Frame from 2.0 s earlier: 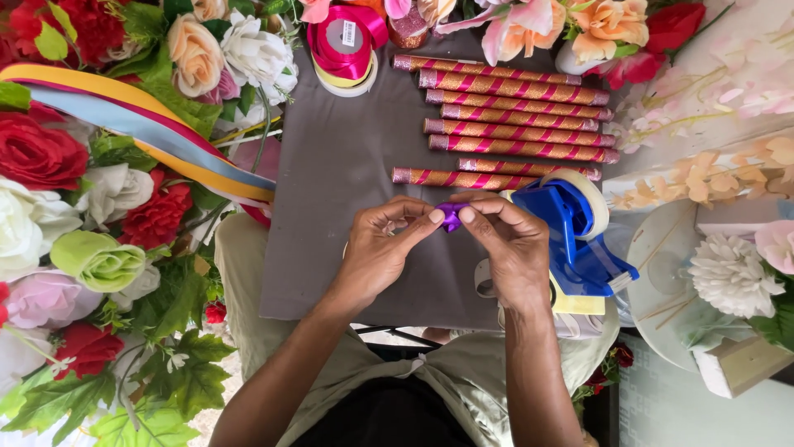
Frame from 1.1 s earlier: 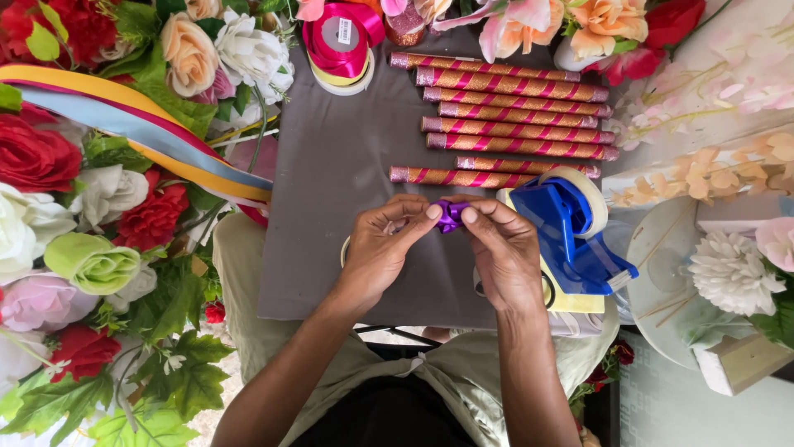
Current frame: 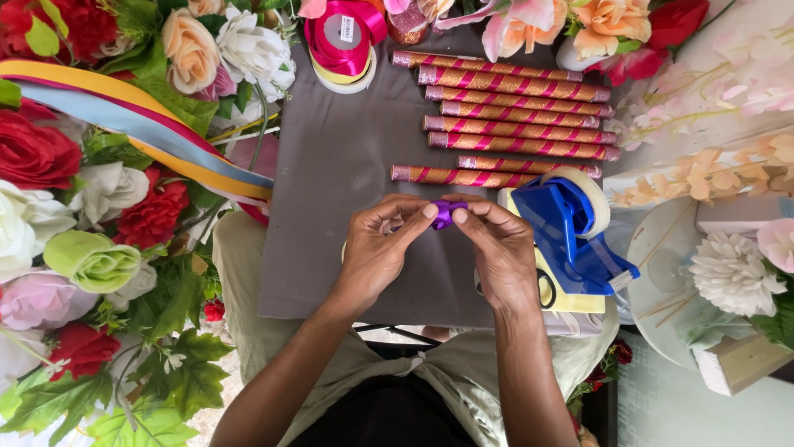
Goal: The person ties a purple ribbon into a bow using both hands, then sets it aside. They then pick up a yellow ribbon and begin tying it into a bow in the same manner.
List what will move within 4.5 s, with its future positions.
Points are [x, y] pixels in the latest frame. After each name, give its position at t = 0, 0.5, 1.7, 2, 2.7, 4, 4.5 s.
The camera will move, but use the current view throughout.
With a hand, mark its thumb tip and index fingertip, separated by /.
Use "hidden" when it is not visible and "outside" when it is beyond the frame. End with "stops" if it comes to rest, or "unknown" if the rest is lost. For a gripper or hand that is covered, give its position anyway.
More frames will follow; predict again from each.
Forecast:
right hand: [454, 214]/[449, 214] [455, 218]/[451, 216] [460, 207]/[451, 207] [439, 222]/[443, 216] [449, 212]/[450, 213] [460, 212]/[456, 217] [466, 206]/[458, 208]

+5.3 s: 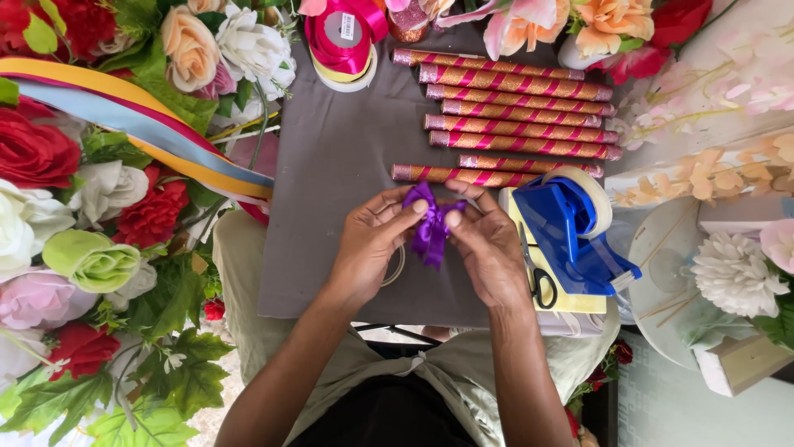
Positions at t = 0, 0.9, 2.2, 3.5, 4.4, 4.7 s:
purple ribbon bow: [432, 221] [365, 121] [347, 119] stops
yellow ribbon strip: [130, 91] [130, 91] [130, 91] [147, 44] [396, 293] [433, 336]
left hand: [428, 206]/[423, 187] [370, 146]/[338, 105] [341, 198]/[321, 177] [290, 278]/[296, 291] [250, 197]/[327, 182] [375, 241]/[435, 238]
right hand: [447, 215]/[449, 182] [370, 128]/[382, 106] [373, 125]/[383, 112] [157, 42]/[164, 46] [515, 425]/[517, 414] [503, 424]/[499, 406]

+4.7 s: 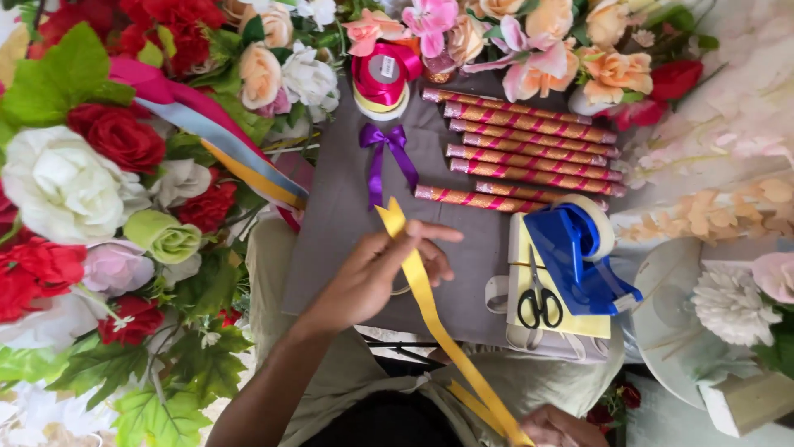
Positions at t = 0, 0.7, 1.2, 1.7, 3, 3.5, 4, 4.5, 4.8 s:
yellow ribbon strip: [447, 345] [457, 306] [456, 303] [457, 290] [446, 313] [482, 324] [473, 354] [457, 331] [492, 377]
left hand: [414, 229]/[461, 237] [451, 271]/[461, 286] [455, 312]/[458, 321] [460, 305]/[461, 325] [438, 285]/[435, 314] [388, 230]/[389, 268] [400, 268]/[394, 323] [343, 253]/[364, 286] [494, 317]/[518, 329]
right hand: [511, 433]/[507, 419] [465, 311]/[465, 314] [468, 267]/[467, 266] [464, 247]/[458, 240] [459, 286]/[459, 302] [544, 389]/[540, 397] [587, 429]/[560, 433] [585, 432]/[581, 424] [493, 359]/[534, 294]

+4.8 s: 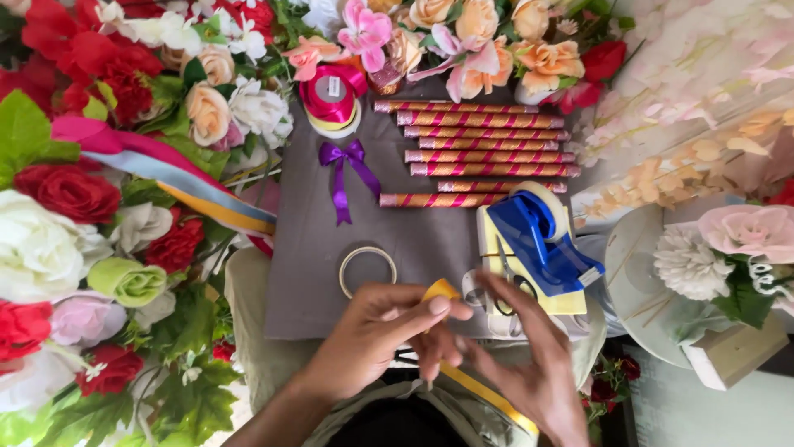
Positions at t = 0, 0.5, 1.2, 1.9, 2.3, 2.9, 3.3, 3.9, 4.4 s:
yellow ribbon strip: [457, 366] [419, 265] [412, 293] [405, 287] [403, 282] [412, 285] [415, 286] stops
left hand: [443, 308]/[473, 317] [428, 277]/[457, 283] [420, 262]/[425, 243] [408, 222]/[424, 215] [406, 219]/[418, 211] [419, 224]/[433, 216] [429, 226]/[441, 221] [416, 229]/[434, 234] [410, 245]/[419, 258]
right hand: [463, 350]/[491, 282] [428, 258]/[420, 244] [411, 251]/[403, 240] [400, 253]/[399, 252] [420, 258]/[409, 256] [428, 249]/[435, 238] [421, 247]/[420, 250] [416, 245]/[417, 247] [427, 244]/[421, 243]

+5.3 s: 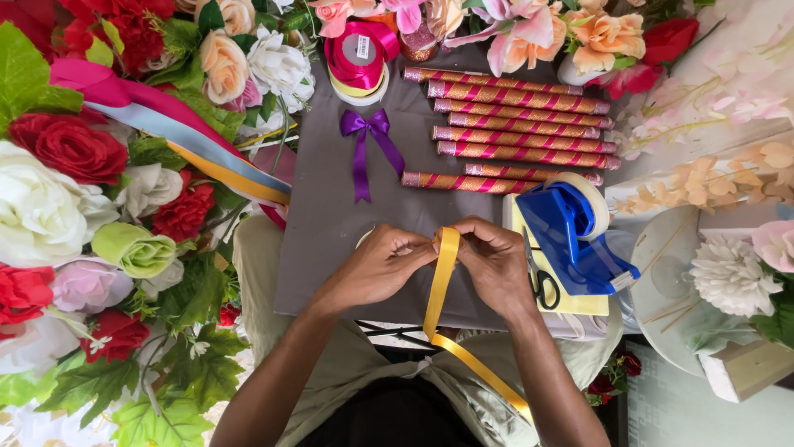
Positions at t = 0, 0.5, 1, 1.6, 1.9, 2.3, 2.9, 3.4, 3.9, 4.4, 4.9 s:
yellow ribbon strip: [440, 286] [471, 225] [423, 279] [435, 260] [424, 242] [428, 234] [439, 219] [437, 222] [440, 234] [439, 240] [479, 261]
left hand: [440, 248]/[427, 278] [421, 273]/[427, 301] [421, 280]/[437, 306] [431, 248]/[462, 285] [439, 246]/[451, 220] [452, 233]/[452, 187] [461, 218]/[455, 163] [463, 220]/[458, 167] [461, 224]/[456, 171] [454, 221]/[447, 167] [470, 263]/[472, 218]
right hand: [444, 234]/[439, 238] [479, 218]/[467, 203] [414, 299]/[427, 260] [423, 289]/[423, 305] [416, 288]/[405, 286] [427, 291]/[410, 294] [440, 284]/[423, 290] [437, 286]/[421, 290] [450, 297]/[433, 298] [465, 328]/[447, 322] [635, 233]/[585, 239]

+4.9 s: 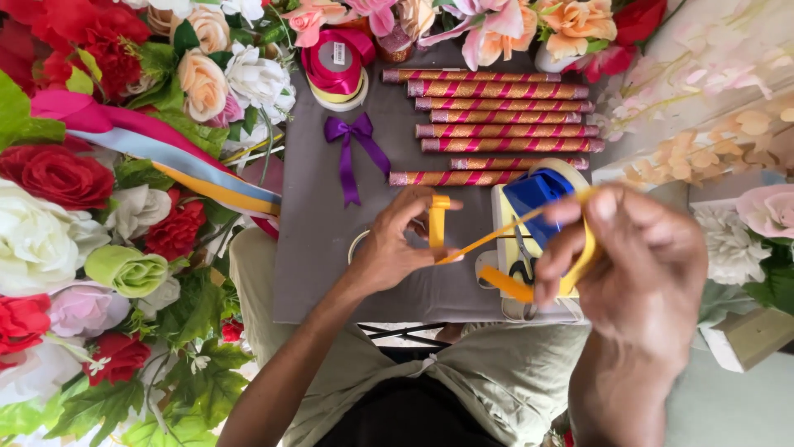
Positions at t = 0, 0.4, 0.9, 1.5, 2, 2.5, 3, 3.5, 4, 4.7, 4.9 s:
yellow ribbon strip: [465, 248] [478, 229] [464, 239] [454, 248] [449, 253] [431, 260] [433, 237] [429, 222] [424, 224] [459, 258] [469, 250]
left hand: [460, 252]/[459, 208] [472, 301]/[469, 256] [478, 317]/[474, 263] [472, 324]/[471, 258] [473, 315]/[472, 249] [459, 312]/[455, 238] [458, 274]/[452, 208] [450, 217]/[442, 163] [441, 211]/[430, 161] [467, 279]/[466, 222] [478, 302]/[467, 258]
right hand: [607, 204]/[561, 215] [547, 78]/[517, 95] [484, 99]/[466, 112] [453, 133]/[439, 143] [441, 148]/[429, 161] [443, 190]/[419, 180] [435, 254]/[424, 246] [430, 284]/[420, 288] [442, 318]/[430, 318] [538, 175]/[510, 194] [513, 147]/[487, 165]

